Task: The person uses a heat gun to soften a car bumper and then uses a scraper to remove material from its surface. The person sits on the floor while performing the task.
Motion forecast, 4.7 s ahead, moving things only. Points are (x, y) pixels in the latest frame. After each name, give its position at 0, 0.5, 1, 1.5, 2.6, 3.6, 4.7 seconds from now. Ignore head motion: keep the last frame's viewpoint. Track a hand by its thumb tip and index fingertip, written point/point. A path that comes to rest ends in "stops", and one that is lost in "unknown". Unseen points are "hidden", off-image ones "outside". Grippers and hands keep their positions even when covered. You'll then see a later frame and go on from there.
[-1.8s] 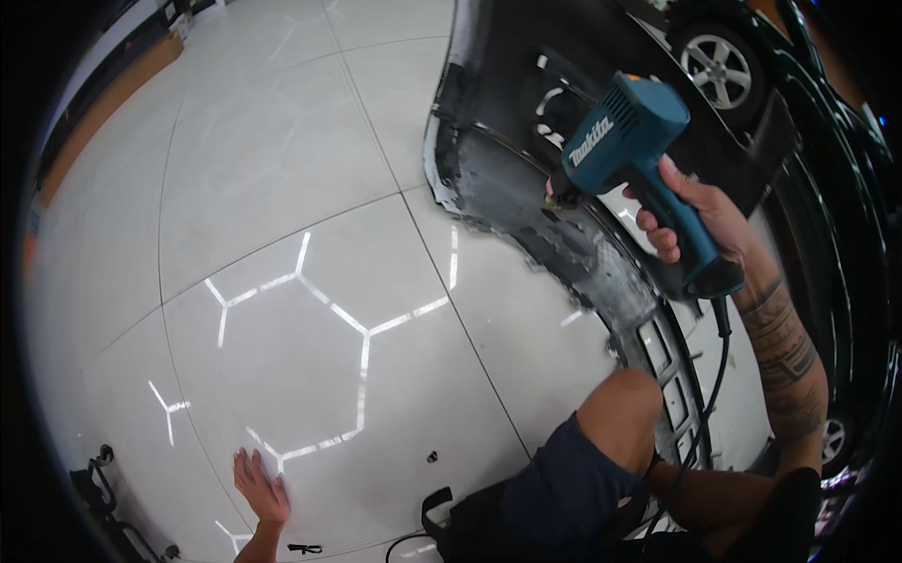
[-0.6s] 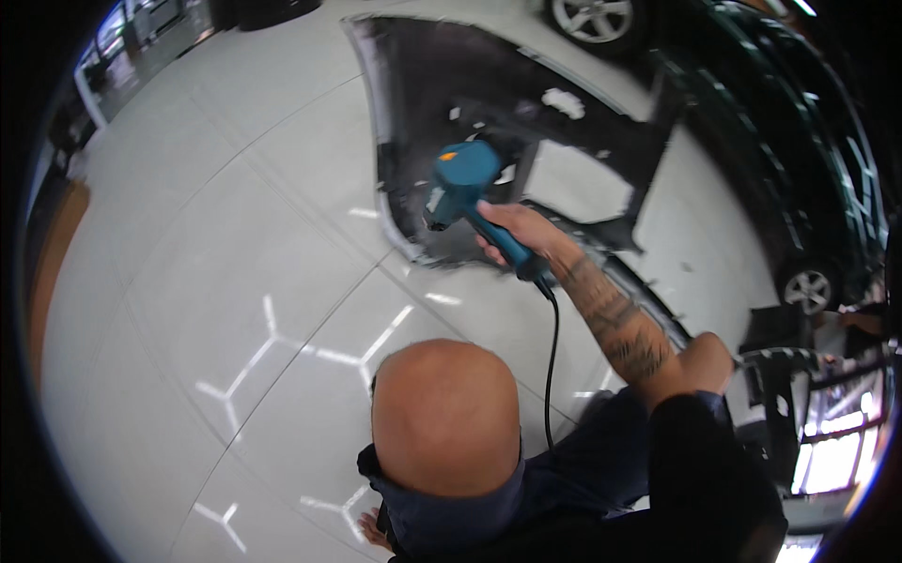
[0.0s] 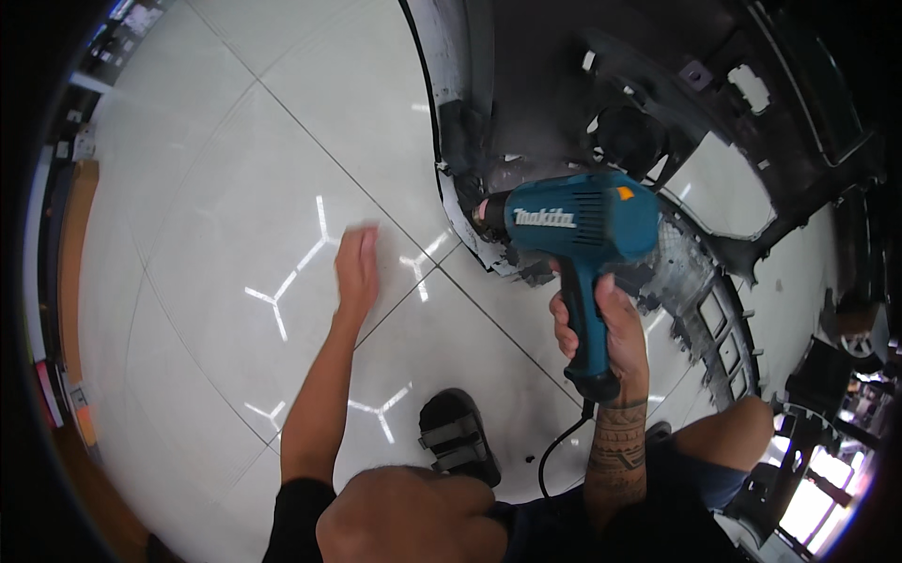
teal Makita heat gun: (578, 225) (565, 220) (564, 225) (668, 303) (665, 313) (575, 248) (600, 271)
left hand: (380, 244)/(373, 235) (378, 194)/(398, 189) (377, 195)/(397, 183) (433, 194)/(457, 189) (445, 182)/(451, 190) (391, 230)/(402, 223) (389, 211)/(416, 210)
right hand: (614, 267)/(555, 265) (595, 270)/(536, 267) (582, 276)/(541, 294) (664, 376)/(639, 328) (669, 371)/(633, 340) (600, 291)/(541, 288) (615, 320)/(564, 310)

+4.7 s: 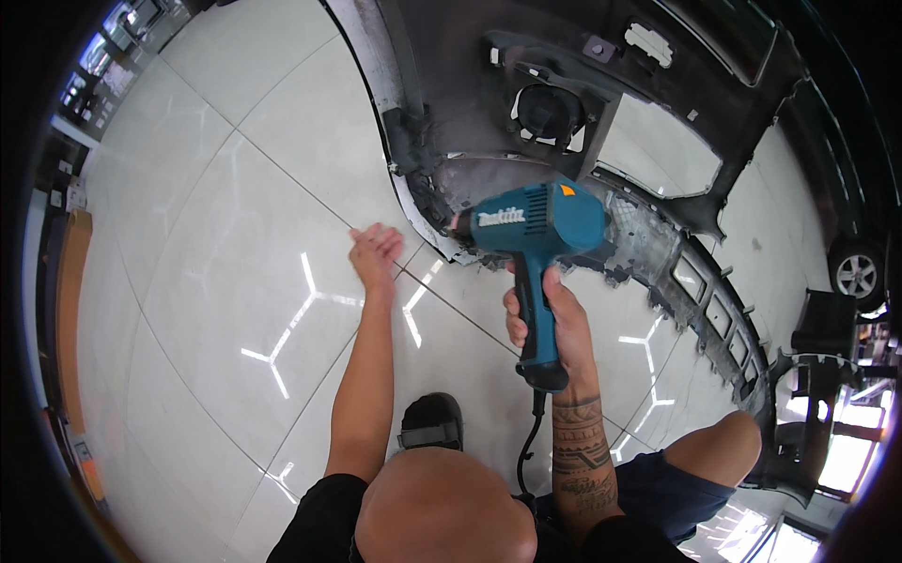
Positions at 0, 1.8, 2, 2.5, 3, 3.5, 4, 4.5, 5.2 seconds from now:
teal Makita heat gun: (536, 225) (565, 48) (665, 140) outside (671, 535) (670, 513) (676, 516) outside (739, 515)
left hand: (357, 228)/(382, 226) (234, 68)/(261, 53) (246, 26)/(259, 26) unknown
right hand: (560, 265)/(513, 271) (645, 64)/(489, 62) (762, 269)/(702, 252) outside (665, 549)/(672, 551) (660, 524)/(672, 529) (673, 532)/(678, 531) outside (744, 534)/(742, 533)

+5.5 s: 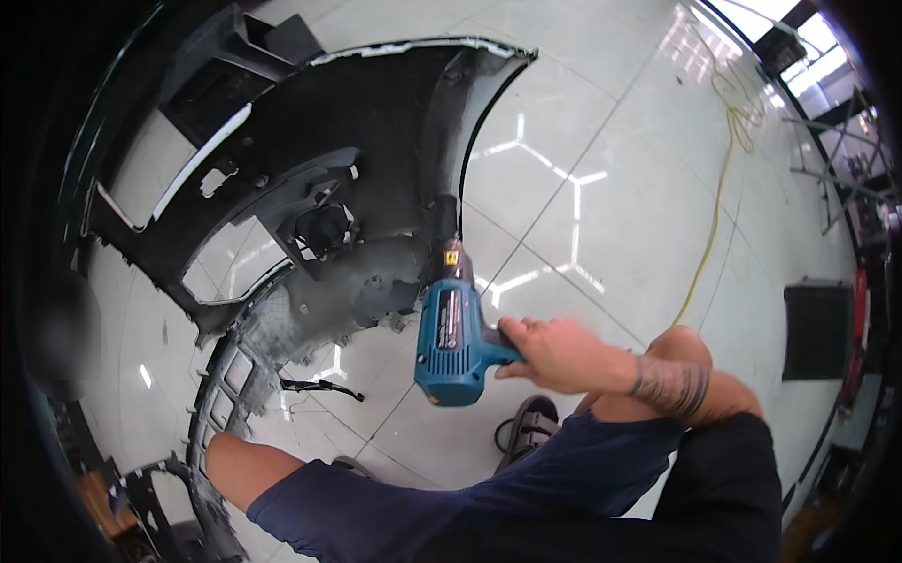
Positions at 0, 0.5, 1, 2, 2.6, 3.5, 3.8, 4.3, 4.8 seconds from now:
teal Makita heat gun: (452, 335) (448, 335) (448, 328) (551, 246) (551, 246) (562, 199) (601, 181) (639, 233) (658, 290)
left hand: (303, 483)/(300, 478) (306, 539)/(304, 534) (208, 546)/(206, 537) (308, 458)/(301, 397) (345, 303)/(344, 289) (481, 316)/(458, 295) (589, 375)/(571, 351) (268, 189)/(277, 184) (310, 90)/(314, 92)
right hand: (498, 374)/(516, 336) (500, 368)/(513, 335) (498, 363)/(511, 330) (459, 233)/(460, 235) (574, 224)/(573, 210) (592, 225)/(597, 216) (613, 212)/(616, 203) (645, 268)/(647, 254) (660, 315)/(663, 317)

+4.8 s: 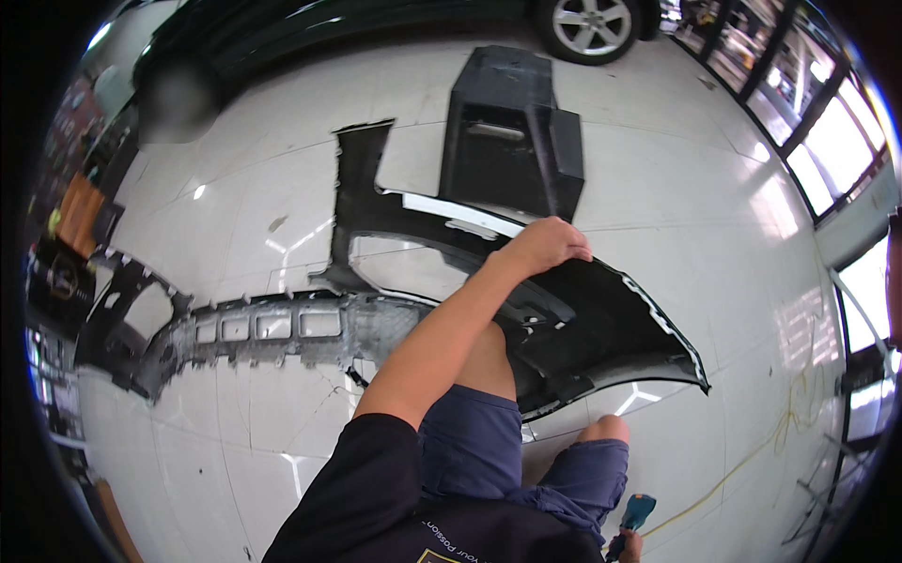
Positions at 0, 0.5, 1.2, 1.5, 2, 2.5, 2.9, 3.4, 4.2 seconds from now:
teal Makita heat gun: (637, 512) (643, 491) (635, 478) (636, 478) (651, 483) hidden hidden hidden hidden
left hand: (588, 256)/(585, 253) (520, 220)/(519, 219) (384, 122)/(371, 110) (376, 120)/(366, 118) (332, 273)/(327, 260) (358, 363)/(351, 341) (336, 368)/(317, 344) (332, 395)/(333, 391) (375, 443)/(369, 445)
right hand: (624, 529)/(624, 531) (633, 507)/(633, 518) (612, 493)/(627, 490) (611, 495)/(624, 492) (639, 497)/(623, 497) unknown

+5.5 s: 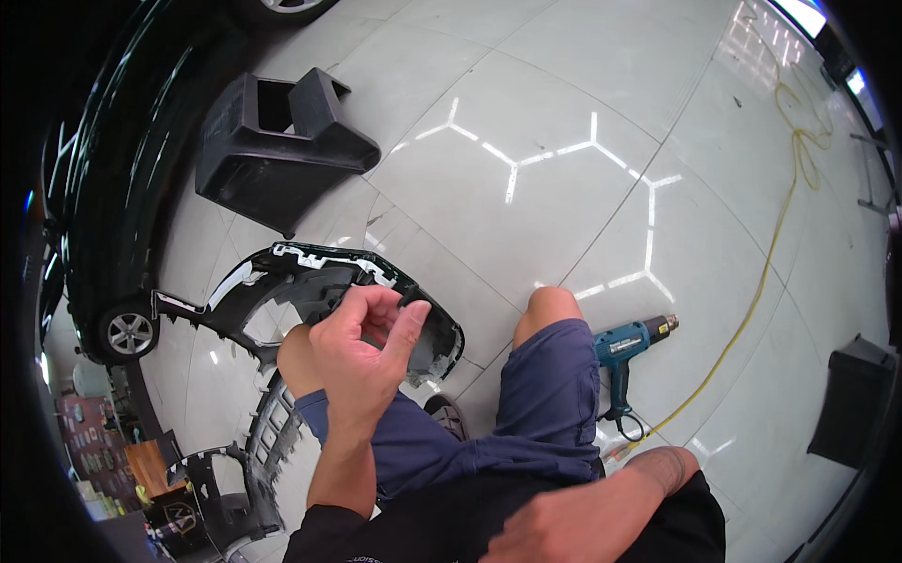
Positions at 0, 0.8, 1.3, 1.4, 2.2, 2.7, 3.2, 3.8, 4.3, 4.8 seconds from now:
slim metal scraper blade: hidden hidden hidden hidden hidden hidden hidden hidden (492, 349) (396, 321)
left hand: (415, 308)/(398, 302) (457, 338)/(447, 335) (405, 280)/(409, 247) (414, 282)/(428, 252) (452, 269)/(439, 259) (447, 275)/(434, 267) (441, 276)/(434, 273) (446, 270)/(433, 270) (373, 240)/(381, 215) (364, 311)/(368, 297)
right hand: outside (436, 324)/(442, 301) (436, 293)/(451, 259) (445, 294)/(451, 265) (414, 435)/(412, 423) outside outside outside (479, 406)/(459, 382) (370, 359)/(352, 335)

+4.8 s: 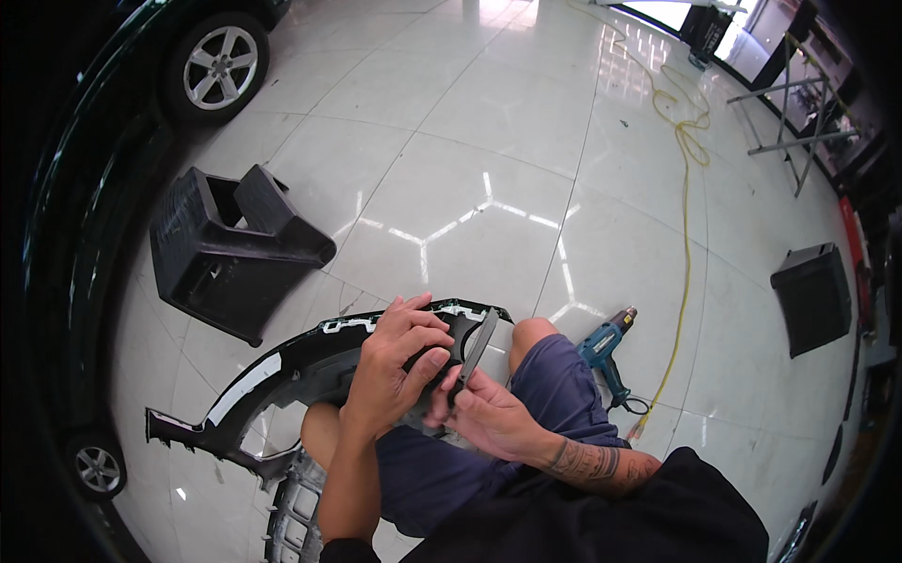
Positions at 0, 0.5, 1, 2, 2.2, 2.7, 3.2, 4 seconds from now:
slim metal scraper blade: (476, 352) (475, 341) (475, 341) (475, 335) (493, 348) (528, 371) (508, 322) (545, 303)
left hand: (447, 352)/(444, 341) (449, 371)/(448, 352) (452, 367)/(453, 348) (457, 360)/(447, 354) (441, 365)/(429, 358) (468, 329)/(474, 298) (477, 322)/(488, 306) (483, 319)/(484, 299)
right hand: (463, 392)/(436, 380) (431, 369)/(418, 359) (433, 367)/(420, 356) (439, 367)/(420, 363) (411, 387)/(387, 385) (503, 390)/(487, 388) (499, 324)/(506, 306) (497, 320)/(501, 322)

